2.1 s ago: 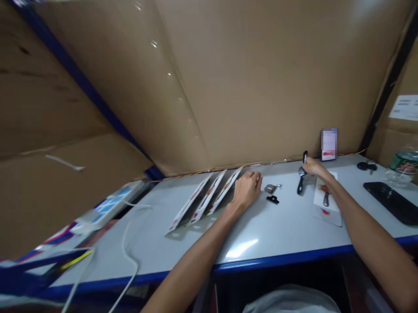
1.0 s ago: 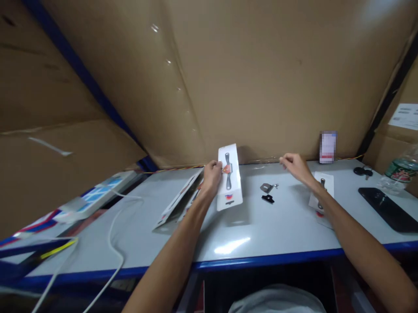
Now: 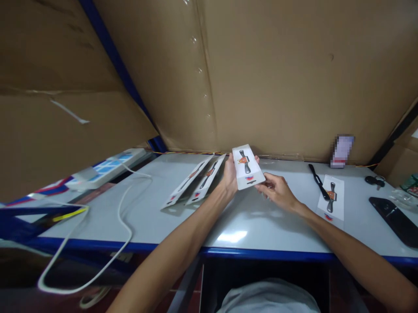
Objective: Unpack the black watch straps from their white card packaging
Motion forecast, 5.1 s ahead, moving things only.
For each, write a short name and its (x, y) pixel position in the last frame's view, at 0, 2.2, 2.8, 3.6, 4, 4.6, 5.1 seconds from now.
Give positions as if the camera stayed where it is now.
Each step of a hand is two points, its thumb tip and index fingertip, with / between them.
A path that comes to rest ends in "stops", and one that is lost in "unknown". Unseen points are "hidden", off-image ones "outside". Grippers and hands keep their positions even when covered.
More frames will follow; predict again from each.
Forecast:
black watch strap: (319, 182) (319, 182) (317, 180) (306, 177) stops
white printed packaging card: (247, 166) hidden (340, 195) stops
black watch strap: hidden (244, 166) (244, 168) (264, 176) (281, 171) (309, 160) (281, 172)
clear plastic blister tray: hidden (248, 161) (247, 167) (265, 170) (257, 166) (267, 154) (256, 167)
left hand: (233, 152)/(253, 152) (239, 154)/(245, 155) (241, 155)/(249, 158) (265, 163)/(268, 165) (263, 166)/(264, 166) (269, 154)/(272, 158) (284, 173)/(282, 184)

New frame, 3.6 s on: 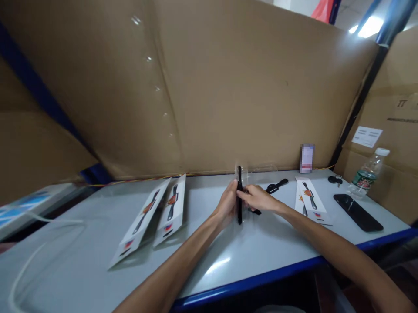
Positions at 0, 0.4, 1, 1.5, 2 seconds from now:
black watch strap: (240, 193) (257, 185) (282, 170) (256, 186) (249, 179)
clear plastic blister tray: (241, 186) (232, 184) (241, 169) (231, 184) (231, 184)
left hand: (240, 179)/(243, 181) (238, 183)/(239, 183) (243, 169)/(247, 173) (259, 187)/(260, 198) (248, 185)/(247, 197)
right hand: (234, 193)/(242, 202) (252, 173)/(253, 182) (281, 165)/(280, 170) (253, 180)/(256, 188) (252, 182)/(254, 187)

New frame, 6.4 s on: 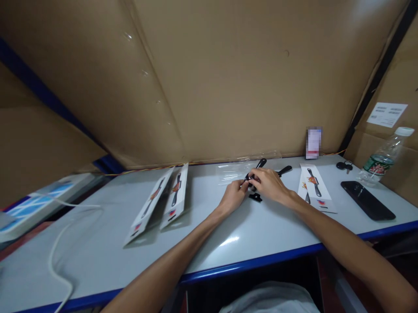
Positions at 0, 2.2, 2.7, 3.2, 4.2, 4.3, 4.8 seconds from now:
black watch strap: (252, 176) (285, 181) (284, 179) (277, 180) stops
clear plastic blister tray: (235, 172) (235, 172) (235, 172) (235, 172) (249, 156) (250, 157) (255, 159)
white printed packaging card: (176, 195) (172, 189) (180, 185) (188, 188) (188, 172) (189, 172) (198, 173)
clear plastic blister tray: (265, 159) (265, 159) (265, 159) (265, 159) (259, 152) (260, 153) (262, 156)
left hand: (250, 182)/(247, 192) (189, 178)/(190, 175) (198, 175)/(200, 173) (202, 182)/(191, 177) (189, 158)/(206, 156) stops
right hand: (252, 179)/(248, 178) (296, 184)/(292, 180) (296, 178)/(292, 177) (268, 169)/(275, 175) (279, 150)/(277, 149) (280, 149)/(277, 149) (284, 150)/(283, 147)

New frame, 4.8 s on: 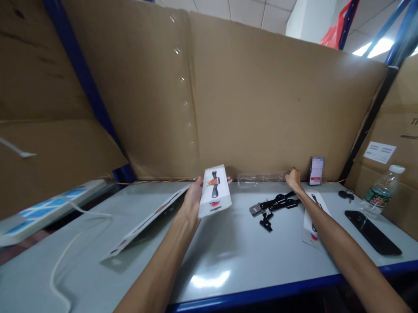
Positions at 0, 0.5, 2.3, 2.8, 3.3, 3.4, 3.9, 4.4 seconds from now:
white printed packaging card: (215, 190) (227, 195) (330, 217) (323, 215) stops
black watch strap: hidden hidden (225, 190) (233, 196) (235, 194) (238, 193) (291, 181) (298, 180)
clear plastic blister tray: hidden hidden (227, 193) (233, 197) (234, 195) (235, 193) (226, 184) (240, 181)
left hand: (204, 176)/(221, 174) (217, 179)/(232, 178) (215, 179)/(229, 175) (229, 181)/(236, 184) (232, 177)/(237, 183) (233, 179)/(239, 183) (226, 183)/(225, 187) (248, 188)/(248, 185)
right hand: (288, 174)/(287, 171) (243, 200)/(248, 206) (353, 250)/(342, 240) (242, 193)/(235, 194) (228, 185)/(236, 191) (234, 181)/(238, 190) (290, 173)/(288, 174) (297, 174)/(297, 174)

